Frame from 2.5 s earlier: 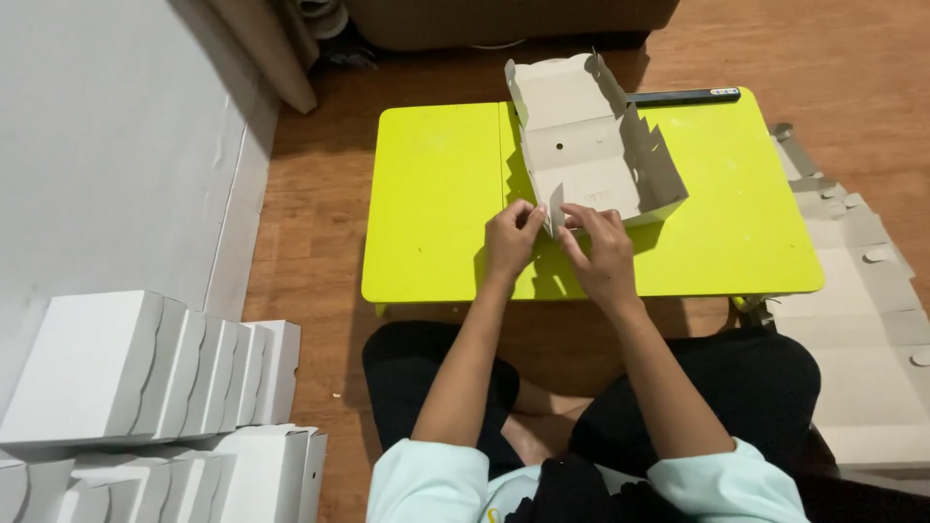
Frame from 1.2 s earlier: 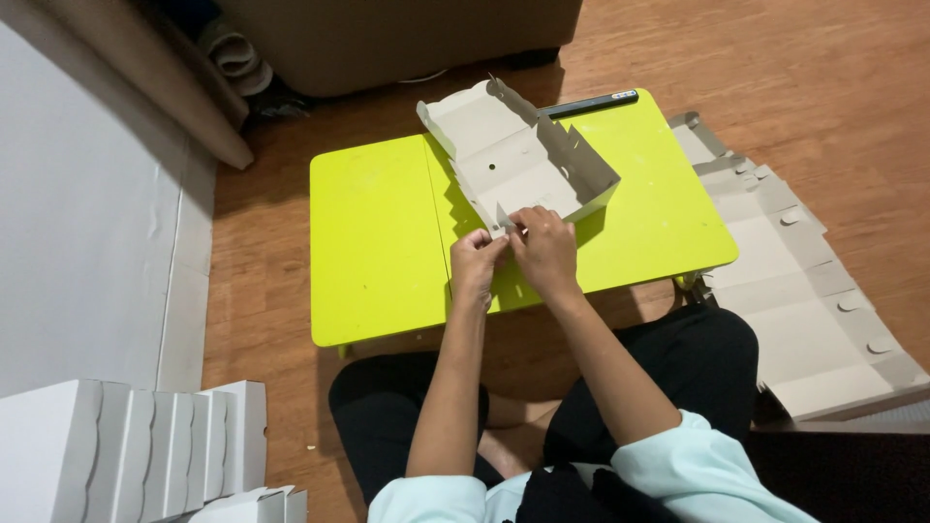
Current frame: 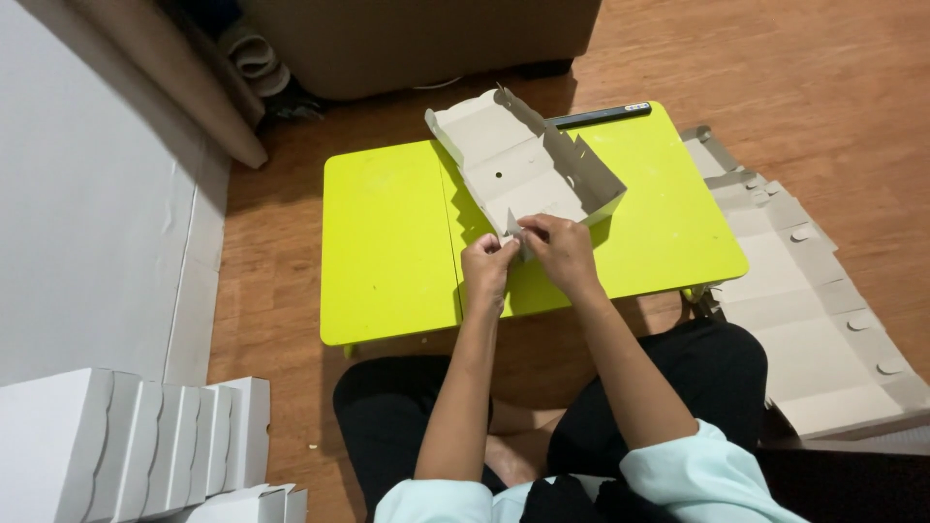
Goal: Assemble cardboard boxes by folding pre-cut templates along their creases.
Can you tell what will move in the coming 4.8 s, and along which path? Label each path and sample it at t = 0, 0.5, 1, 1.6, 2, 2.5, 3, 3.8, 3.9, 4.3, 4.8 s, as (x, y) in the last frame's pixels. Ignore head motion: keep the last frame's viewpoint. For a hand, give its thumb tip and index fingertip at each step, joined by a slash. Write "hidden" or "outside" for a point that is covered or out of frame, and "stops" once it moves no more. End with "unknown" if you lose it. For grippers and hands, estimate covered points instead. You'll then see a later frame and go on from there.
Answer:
white and grey cardboard box with hinged lid: (523, 164) (523, 166) (521, 164) (521, 166) (520, 165) (514, 165) (505, 178) (497, 174) (500, 173) (510, 174) (514, 171)
left hand: (524, 241)/(519, 248) (522, 243)/(516, 252) (514, 245)/(512, 253) (513, 243)/(512, 252) (511, 245)/(513, 252) (505, 247)/(506, 241) (434, 217)/(425, 214) (460, 174)/(437, 146) (465, 174)/(434, 141) (463, 165)/(449, 137) (464, 167)/(460, 143)
right hand: (526, 235)/(517, 223) (527, 238)/(516, 226) (523, 235)/(516, 225) (526, 237)/(515, 223) (521, 243)/(506, 229) (517, 235)/(505, 226) (612, 178)/(599, 167) (538, 143)/(529, 140) (543, 142)/(537, 134) (560, 127)/(551, 121) (472, 245)/(461, 227)

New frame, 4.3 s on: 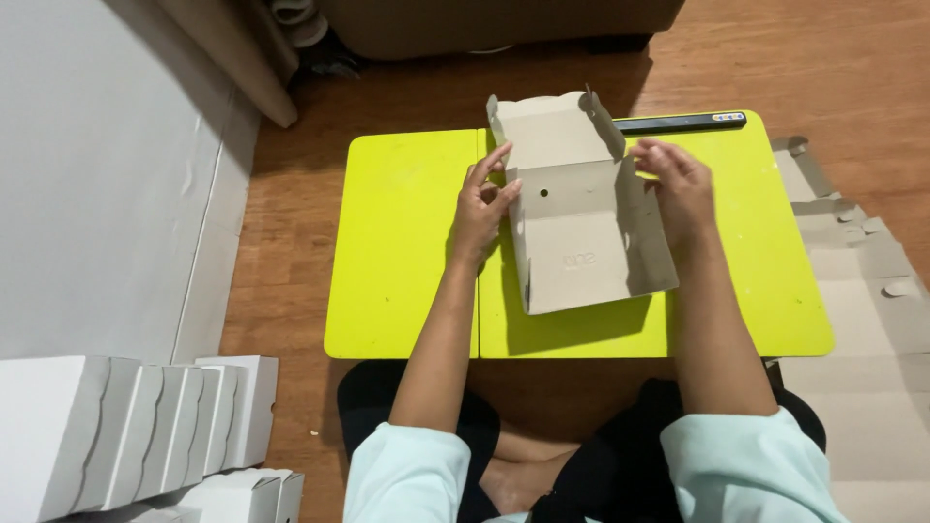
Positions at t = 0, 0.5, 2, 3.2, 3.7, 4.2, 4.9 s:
white and grey cardboard box with hinged lid: (577, 200) (583, 197) (593, 214) (547, 212) (548, 215) (559, 201) (547, 198)
left hand: (523, 185)/(511, 147) (524, 186)/(523, 155) (504, 205)/(510, 161) (606, 212)/(614, 205) (605, 173)/(593, 189) (604, 206)/(615, 206) (598, 220)/(600, 204)
right hand: (650, 153)/(639, 141) (522, 286)/(511, 260) (650, 225)/(646, 201) (605, 227)/(610, 204) (601, 211)/(604, 204) (636, 198)/(642, 189) (614, 214)/(632, 189)

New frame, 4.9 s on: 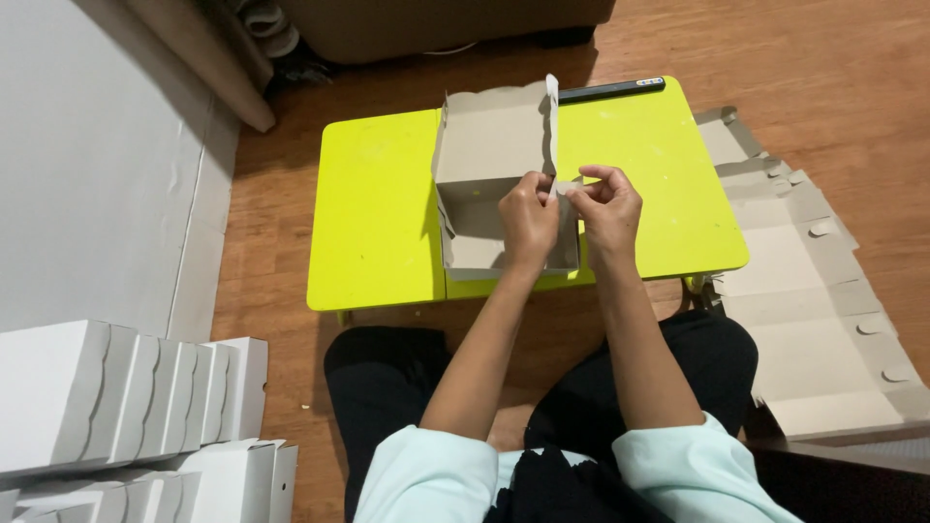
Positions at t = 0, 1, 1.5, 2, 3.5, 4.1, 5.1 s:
white and grey cardboard box with hinged lid: (504, 185) (502, 185) (501, 187) (502, 189) (507, 201) (497, 206) (513, 197)
left hand: (553, 202)/(553, 187) (550, 203)/(552, 181) (550, 203)/(550, 182) (558, 205)/(557, 185) (567, 224)/(577, 210) (420, 221)/(427, 208) (471, 218)/(456, 234)
right hand: (564, 193)/(578, 170) (562, 196)/(576, 174) (565, 199)/(577, 176) (567, 199)/(580, 176) (567, 189)/(564, 178) (467, 232)/(460, 217) (466, 218)/(462, 214)

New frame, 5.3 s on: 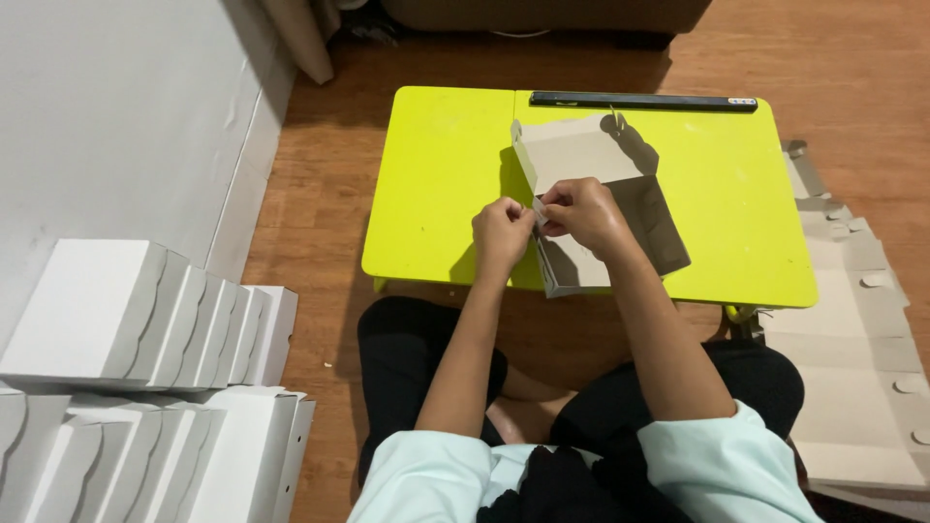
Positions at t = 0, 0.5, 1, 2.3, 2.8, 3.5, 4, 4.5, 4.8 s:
white and grey cardboard box with hinged lid: (599, 200) (597, 201) (598, 198) (606, 188) (602, 187) (607, 188) (607, 183) (605, 182) (610, 192)
left hand: (530, 212)/(523, 219) (519, 219)/(521, 221) (543, 213)/(540, 223) (546, 208)/(542, 215) (541, 212)/(539, 216) (546, 211)/(546, 218) (545, 203)/(547, 210) (552, 199)/(526, 191) (503, 165)/(505, 165)
right hand: (545, 212)/(538, 208) (550, 216)/(542, 213) (557, 210)/(551, 207) (555, 210)/(552, 201) (559, 205)/(555, 200) (541, 204)/(538, 216) (551, 213)/(544, 210) (549, 217)/(546, 220) (695, 153)/(689, 135)

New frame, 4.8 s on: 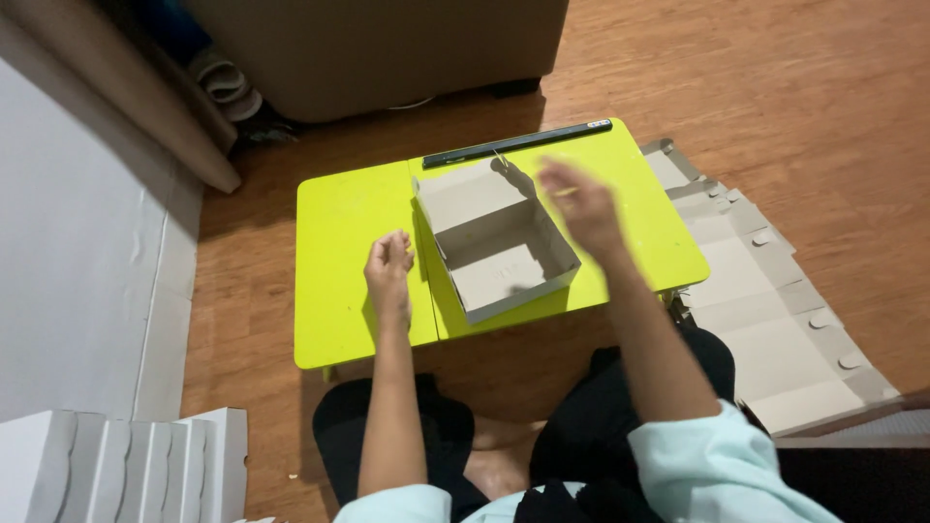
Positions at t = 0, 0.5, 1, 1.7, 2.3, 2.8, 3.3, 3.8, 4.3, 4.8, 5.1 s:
white and grey cardboard box with hinged lid: (493, 235) (494, 231) (492, 228) (488, 220) (488, 220) (477, 223) (478, 229) stops
left hand: (399, 235)/(403, 233) (443, 226)/(441, 228) (436, 228)/(435, 224) (426, 229)/(416, 214) (435, 237)/(439, 223) (414, 224)/(423, 219) (399, 207)/(403, 189) (395, 212)/(399, 192) (396, 216)/(401, 194) (390, 214)/(405, 193) (369, 187)/(359, 168)
right hand: (547, 187)/(539, 174) (539, 187)/(526, 183) (538, 199)/(527, 190) (527, 200)/(517, 188) (528, 200)/(519, 185) (546, 189)/(530, 185) (544, 197)/(529, 193) (535, 159)/(527, 156) (540, 169)/(529, 170) (555, 169)/(530, 163) (546, 178)/(530, 167)

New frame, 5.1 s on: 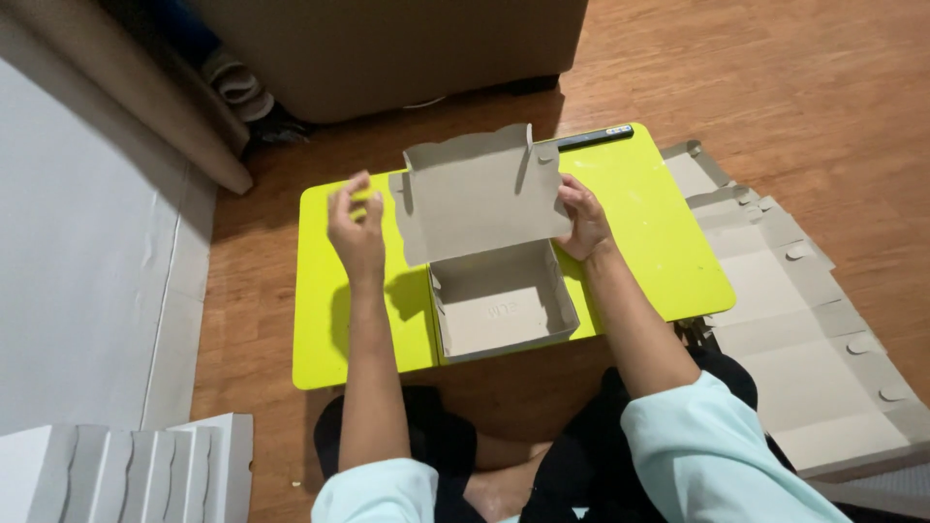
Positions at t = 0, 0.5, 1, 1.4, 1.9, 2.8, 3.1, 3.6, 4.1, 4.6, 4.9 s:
white and grey cardboard box with hinged lid: (490, 244) (488, 234) (472, 242) (454, 268) (450, 260) (457, 247) (458, 237) (458, 230) (457, 233) stops
left hand: (379, 195)/(369, 176) (530, 99)/(506, 108) (537, 144)/(526, 148) (532, 195)/(517, 180) (534, 207)/(514, 186) (524, 214)/(520, 190) (532, 217)/(526, 196) (527, 219)/(515, 212) stops
right hand: (564, 187)/(548, 174) (550, 186)/(544, 166) (552, 189)/(545, 170) (552, 196)/(548, 187) (539, 214)/(539, 201) (536, 215)/(536, 206) (533, 212)/(536, 206) (530, 212)/(533, 207) (532, 212)/(533, 207) (534, 209)/(537, 206) (538, 211)/(542, 204)

